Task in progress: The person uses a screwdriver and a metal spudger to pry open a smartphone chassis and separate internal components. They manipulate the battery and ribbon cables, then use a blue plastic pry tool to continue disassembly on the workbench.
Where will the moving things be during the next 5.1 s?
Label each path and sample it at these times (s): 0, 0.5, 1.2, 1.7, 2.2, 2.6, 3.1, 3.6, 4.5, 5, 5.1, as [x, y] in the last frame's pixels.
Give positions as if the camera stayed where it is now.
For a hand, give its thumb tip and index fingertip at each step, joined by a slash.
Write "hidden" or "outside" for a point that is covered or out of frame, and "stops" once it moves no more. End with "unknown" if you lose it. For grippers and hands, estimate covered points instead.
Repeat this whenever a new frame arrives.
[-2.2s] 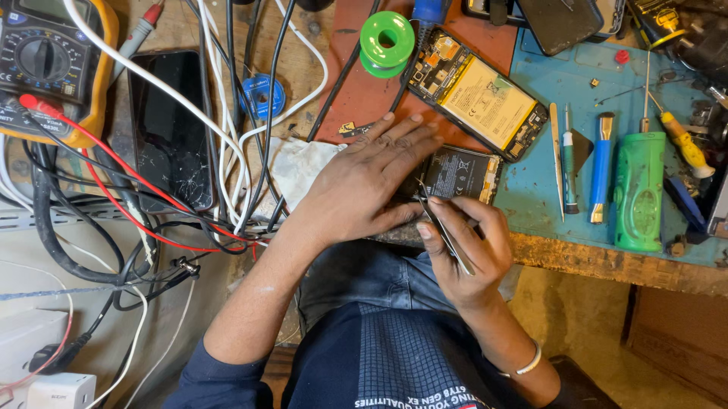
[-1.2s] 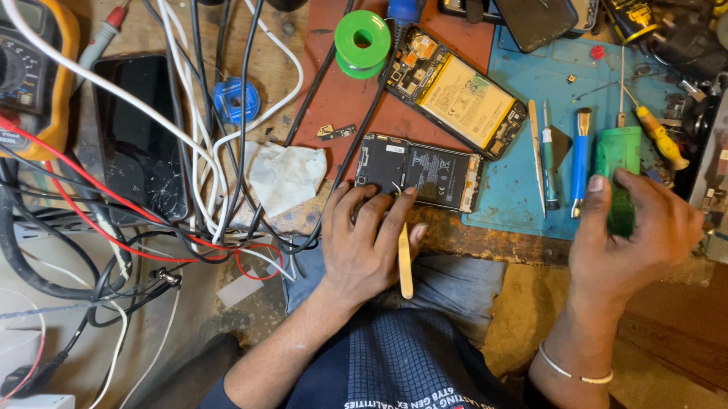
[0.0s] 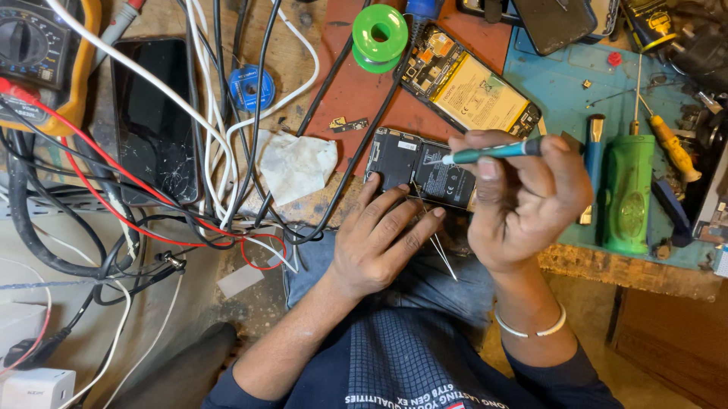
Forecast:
slim green precision screwdriver: [491, 152] [447, 154] [475, 132] [474, 125] [476, 129] [439, 135] [414, 140] [415, 123] [431, 97] [421, 101] [428, 99]
right hand: [485, 164]/[553, 134] [453, 165]/[484, 131] [465, 145]/[531, 113] [466, 138]/[535, 105] [466, 143]/[546, 106] [432, 153]/[491, 107] [421, 154]/[451, 113] [415, 139]/[454, 91] [429, 110]/[481, 63] [422, 114]/[461, 72] [428, 110]/[474, 72]

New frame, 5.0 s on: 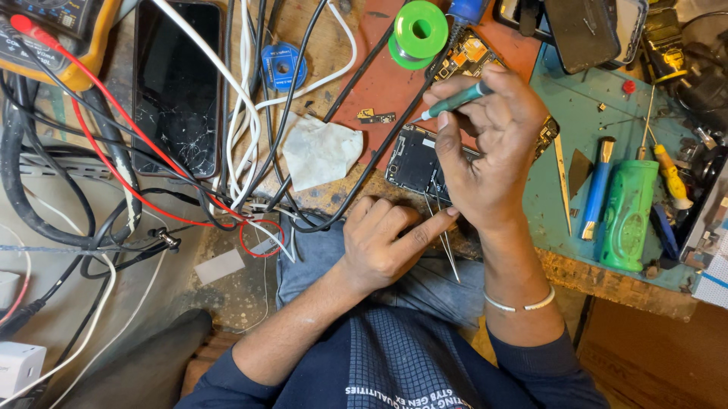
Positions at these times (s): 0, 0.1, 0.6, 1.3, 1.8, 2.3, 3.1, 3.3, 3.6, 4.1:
curved metal tweezers: [445, 241] [446, 241] [444, 240] [362, 215] [357, 180] [363, 179] [430, 249] [441, 252] [430, 244] [355, 208]
slim green precision screwdriver: [453, 102] [461, 101] [458, 103] [454, 100] [458, 84] [462, 91] [584, 221] [583, 237] [547, 222] [488, 207]
left hand: [432, 229]/[454, 212] [436, 228]/[455, 212] [442, 234]/[454, 210] [390, 210]/[384, 197] [373, 184]/[366, 168] [379, 187]/[368, 168] [428, 254]/[415, 232] [437, 259]/[426, 237] [431, 251]/[417, 230] [368, 204]/[351, 196]
right hand: [441, 116]/[492, 79] [447, 113]/[504, 80] [446, 118]/[502, 84] [433, 115]/[488, 79] [432, 106]/[494, 58] [442, 106]/[508, 61] [578, 212]/[599, 200] [587, 242]/[584, 221] [529, 209]/[546, 196] [470, 191]/[488, 180]

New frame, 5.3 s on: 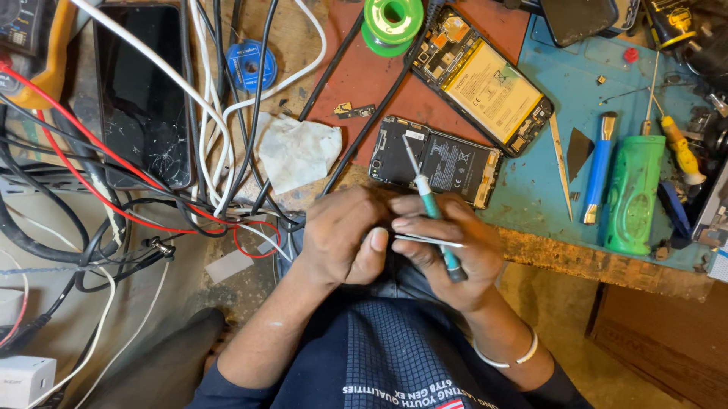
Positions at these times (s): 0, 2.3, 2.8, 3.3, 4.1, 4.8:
opened smartphone with black battery: [435, 162] [435, 162] [435, 162] [435, 162] [427, 163] [516, 126]
curved metal tweezers: [425, 240] [680, 10] [704, 17] outside [627, 154] [627, 154]
slim green precision screwdriver: [431, 209] [695, 43] [697, 55] outside [573, 150] [566, 154]
left hand: [390, 227]/[386, 215] [502, 51]/[497, 27] unknown
right hand: [396, 236]/[409, 212] [651, 17]/[677, 14] [662, 8]/[683, 21] [703, 60]/[722, 47] [527, 182]/[552, 156] [566, 157]/[543, 146]

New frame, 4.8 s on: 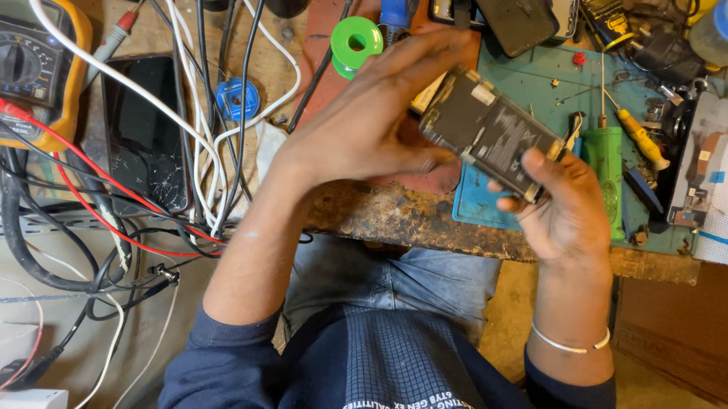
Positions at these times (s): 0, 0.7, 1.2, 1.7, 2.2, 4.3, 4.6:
opened smartphone with black battery: [491, 133] [625, 22] [581, 10] [611, 18] [602, 45] [437, 179] [434, 181]
black phone back cover: [518, 23] [514, 30] [513, 33] [521, 16] hidden [532, 17] [532, 17]
right hand: [540, 157]/[519, 149] [624, 25]/[649, 13] [573, 37]/outside [587, 31]/outside [621, 68]/[648, 55] [464, 196]/[500, 172] [459, 196]/[493, 170]

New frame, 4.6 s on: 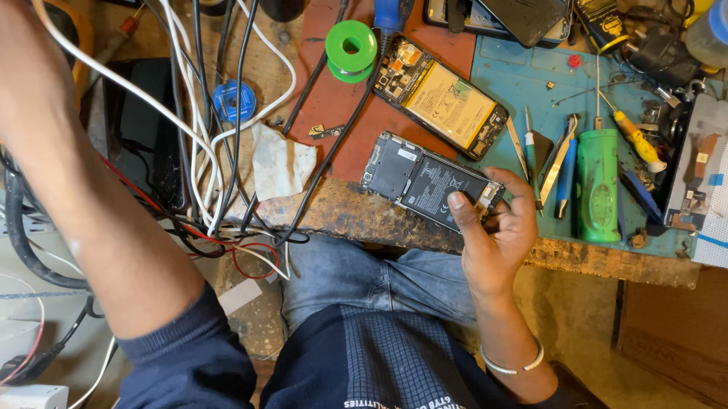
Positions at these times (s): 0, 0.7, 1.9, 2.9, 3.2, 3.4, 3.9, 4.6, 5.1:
opened smartphone with black battery: [431, 183] [418, 179] [415, 183] [428, 183] [424, 180] stops
slim green precision screwdriver: [531, 153] [531, 153] [530, 155] [550, 176] [503, 141] [489, 130] [459, 135] [460, 123] [464, 127]
right hand: [457, 197]/[491, 172] [425, 213]/[463, 162] [518, 181]/[528, 175] [531, 183]/[563, 156] [491, 149]/[517, 130] [476, 146]/[565, 121] [454, 153]/[512, 118] [450, 141]/[513, 90] [454, 144]/[523, 100]

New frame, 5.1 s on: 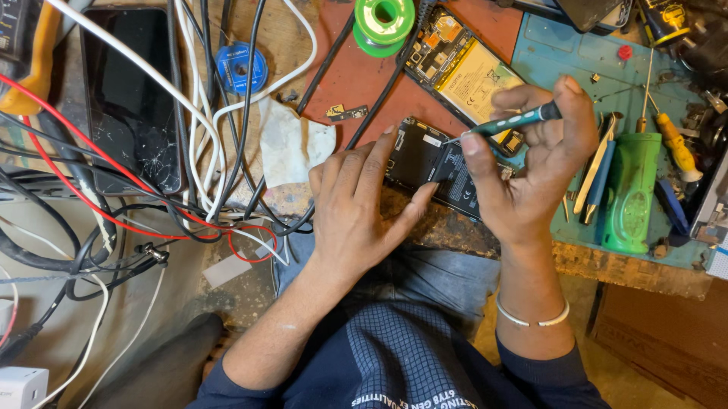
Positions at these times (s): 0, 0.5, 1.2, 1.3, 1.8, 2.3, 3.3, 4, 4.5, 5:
opened smartphone with black battery: [439, 168] [438, 168] [440, 172] [440, 171] [450, 177] [448, 177] [431, 170] [441, 174] [434, 180] [405, 149]
slim green precision screwdriver: [508, 123] [518, 122] [539, 163] [527, 171] [519, 165] [506, 166] [508, 184] [584, 198] [571, 161] [562, 152]
left hand: [429, 192]/[387, 128] [427, 191]/[388, 132] [407, 188]/[383, 124] [412, 187]/[385, 125] [419, 161]/[387, 134] [412, 157]/[392, 141] [372, 205]/[365, 139] [392, 205]/[406, 109] [398, 215]/[408, 125] [371, 130]/[415, 97]
right hand: [478, 134]/[569, 94] [490, 133]/[581, 100] [520, 167]/[626, 154] [508, 174]/[603, 165] [503, 167]/[575, 170] [487, 165]/[552, 170] [493, 180]/[560, 174] [581, 206]/[618, 224] [569, 192]/[583, 184] [549, 181]/[558, 171]

